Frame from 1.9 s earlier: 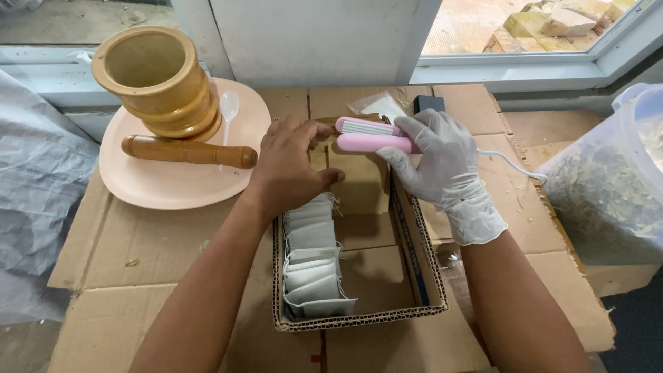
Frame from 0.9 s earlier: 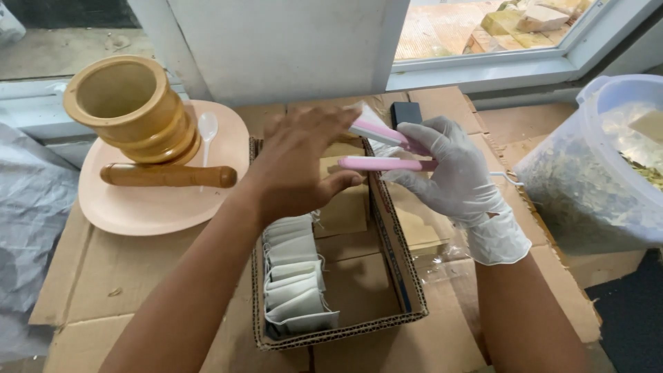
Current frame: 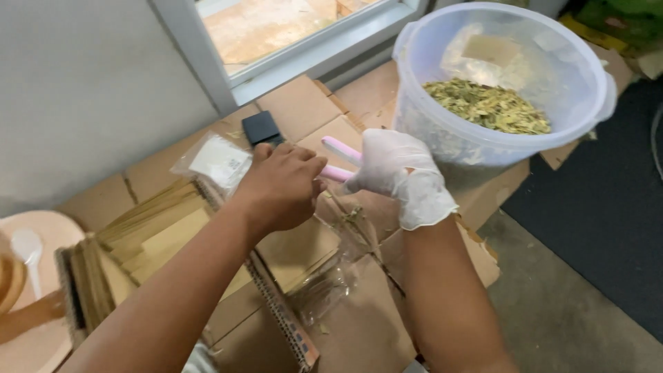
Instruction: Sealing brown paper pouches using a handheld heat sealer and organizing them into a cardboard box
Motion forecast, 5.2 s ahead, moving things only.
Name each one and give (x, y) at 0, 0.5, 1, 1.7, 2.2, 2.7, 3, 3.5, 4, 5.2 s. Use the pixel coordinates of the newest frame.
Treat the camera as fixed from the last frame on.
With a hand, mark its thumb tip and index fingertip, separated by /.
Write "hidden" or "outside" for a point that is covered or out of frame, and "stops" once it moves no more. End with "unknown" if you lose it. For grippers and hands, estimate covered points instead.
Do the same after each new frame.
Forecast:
pink handheld heat sealer: (357, 169) (358, 182) (326, 168) (293, 238) stops
brown paper pouch: (181, 247) (181, 247) (181, 247) (181, 247) (192, 263) (185, 256) (168, 251) (177, 256) (182, 263) (190, 253)
left hand: (320, 188)/(321, 172) (322, 197)/(328, 177) (299, 207)/(296, 181) (163, 267)/(141, 245) (173, 268)/(130, 250) (163, 270)/(125, 252) (154, 273)/(116, 253) (140, 273)/(141, 259) (133, 279)/(140, 251) (158, 276)/(150, 287)
right hand: (339, 192)/(370, 163) (335, 204)/(358, 173) (301, 176)/(321, 154) (200, 266)/(174, 235) (219, 258)/(174, 215) (210, 256)/(177, 220) (189, 257)/(176, 225) (194, 257)/(194, 215) (207, 252)/(198, 231) (225, 259)/(221, 230)

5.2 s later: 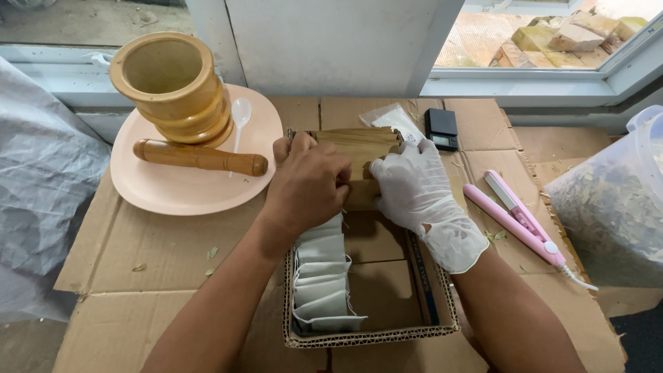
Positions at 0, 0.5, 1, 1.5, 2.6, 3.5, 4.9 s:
left hand: (345, 187)/(339, 191) (344, 190)/(336, 169) (338, 194)/(337, 170) (337, 192)/(342, 163) (333, 191)/(338, 174) (330, 189)/(331, 167) (331, 183)/(328, 164)
right hand: (378, 205)/(385, 182) (380, 201)/(388, 178) (373, 212)/(380, 174) (376, 210)/(383, 161) (379, 201)/(387, 162) (382, 198)/(363, 130) (378, 198)/(381, 135)

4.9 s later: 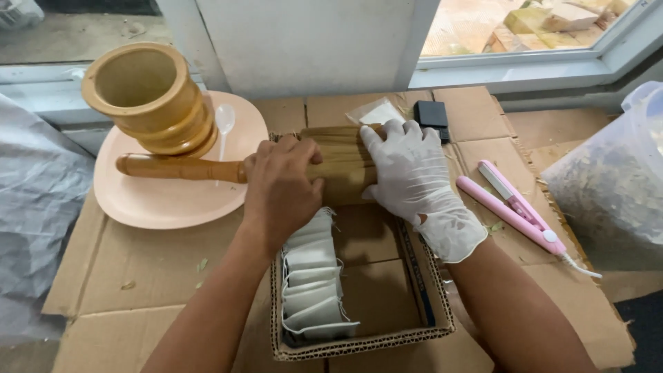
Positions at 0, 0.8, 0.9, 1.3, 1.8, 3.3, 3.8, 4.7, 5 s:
white tea bag: (314, 216) (314, 216) (314, 216) hidden hidden (323, 224) (320, 227) (319, 225) (321, 232)
left hand: (318, 185)/(312, 166) (322, 174)/(318, 153) (317, 187)/(318, 152) (349, 210)/(320, 145) (343, 224)/(327, 150) (307, 254)/(310, 254) (302, 265)/(316, 226) (296, 252)/(321, 217) (305, 239)/(318, 197)
right hand: (367, 198)/(366, 132) (368, 181)/(363, 143) (363, 180)/(360, 146) (343, 204)/(330, 156) (343, 201)/(340, 163) (327, 280)/(345, 261) (334, 272)/(351, 258) (325, 255)/(333, 245) (325, 213)/(317, 214)

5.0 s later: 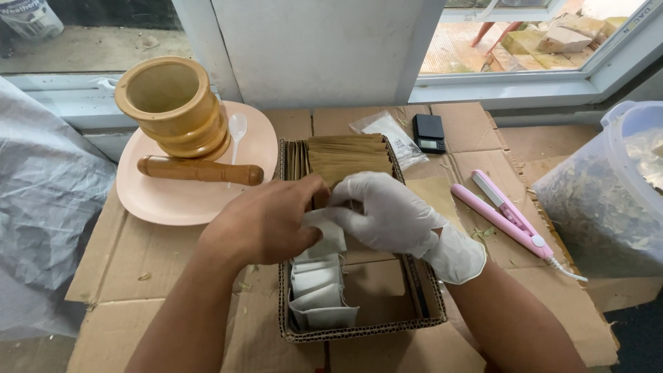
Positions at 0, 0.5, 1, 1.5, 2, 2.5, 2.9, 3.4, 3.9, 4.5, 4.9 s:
pink handheld heat sealer: (502, 216) (502, 216) (502, 216) (502, 216) (502, 216) (502, 216) (502, 216) (502, 216) (502, 216) (505, 206) (506, 199)
white tea bag: (324, 230) (326, 200) (361, 206) (360, 206) (359, 206) (351, 201) (351, 199) (351, 200) (352, 200) (363, 195) (363, 195)
left hand: (311, 234)/(323, 198) (315, 195)/(316, 188) (352, 203)/(348, 186) (333, 216)/(330, 181) (344, 209)/(335, 188) (337, 212)/(334, 193) (335, 212)/(334, 190) (336, 214)/(334, 190) (342, 215)/(336, 186) (410, 223)/(390, 145) (424, 198)/(426, 188)
right hand: (329, 212)/(321, 213) (331, 185)/(332, 188) (372, 195)/(368, 199) (377, 200)/(374, 199) (368, 198)/(368, 195) (363, 192)/(361, 183) (356, 189)/(356, 181) (359, 189)/(362, 179) (354, 182)/(355, 172) (403, 176)/(411, 158) (466, 188)/(483, 195)

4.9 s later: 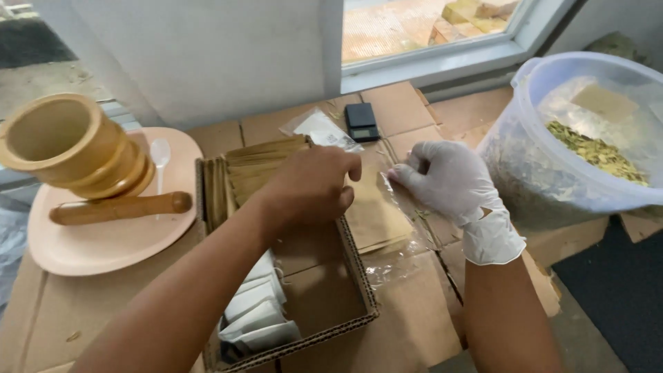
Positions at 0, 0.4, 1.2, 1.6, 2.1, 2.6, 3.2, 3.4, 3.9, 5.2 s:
pink handheld heat sealer: (430, 177) (431, 171) (432, 175) (416, 149) (305, 149) (289, 169) (286, 181) (290, 181) stops
left hand: (351, 192)/(353, 181) (410, 201)/(414, 181) (412, 202)/(414, 185) (403, 191)/(405, 158) (272, 217)/(261, 195) (275, 210)/(259, 196) (260, 191)/(248, 196) (258, 191)/(248, 195) (264, 199)/(258, 199) (263, 199)/(259, 201)
right hand: (390, 173)/(409, 176) (413, 187)/(434, 157) (418, 190)/(436, 176) (410, 167)/(416, 132) (289, 176)/(291, 123) (285, 191)/(288, 143) (283, 195)/(282, 161) (288, 192)/(285, 165) (281, 199)/(280, 164) (287, 201)/(283, 169)

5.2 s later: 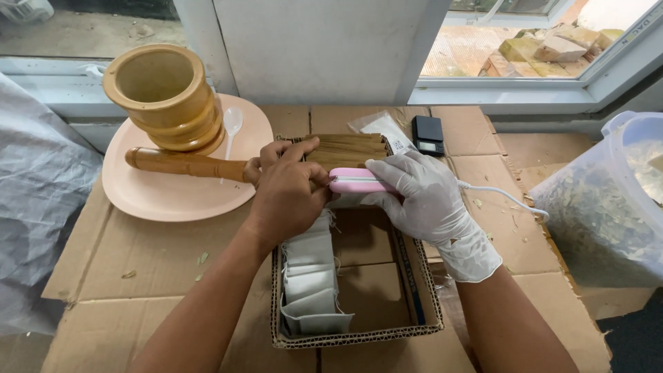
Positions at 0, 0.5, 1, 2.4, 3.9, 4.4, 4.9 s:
left hand: (334, 188)/(329, 189) (332, 189)/(328, 189) (335, 191)/(331, 182) (342, 183)/(335, 168) (351, 192)/(336, 171) (350, 193)/(337, 170) (348, 198)/(334, 179)

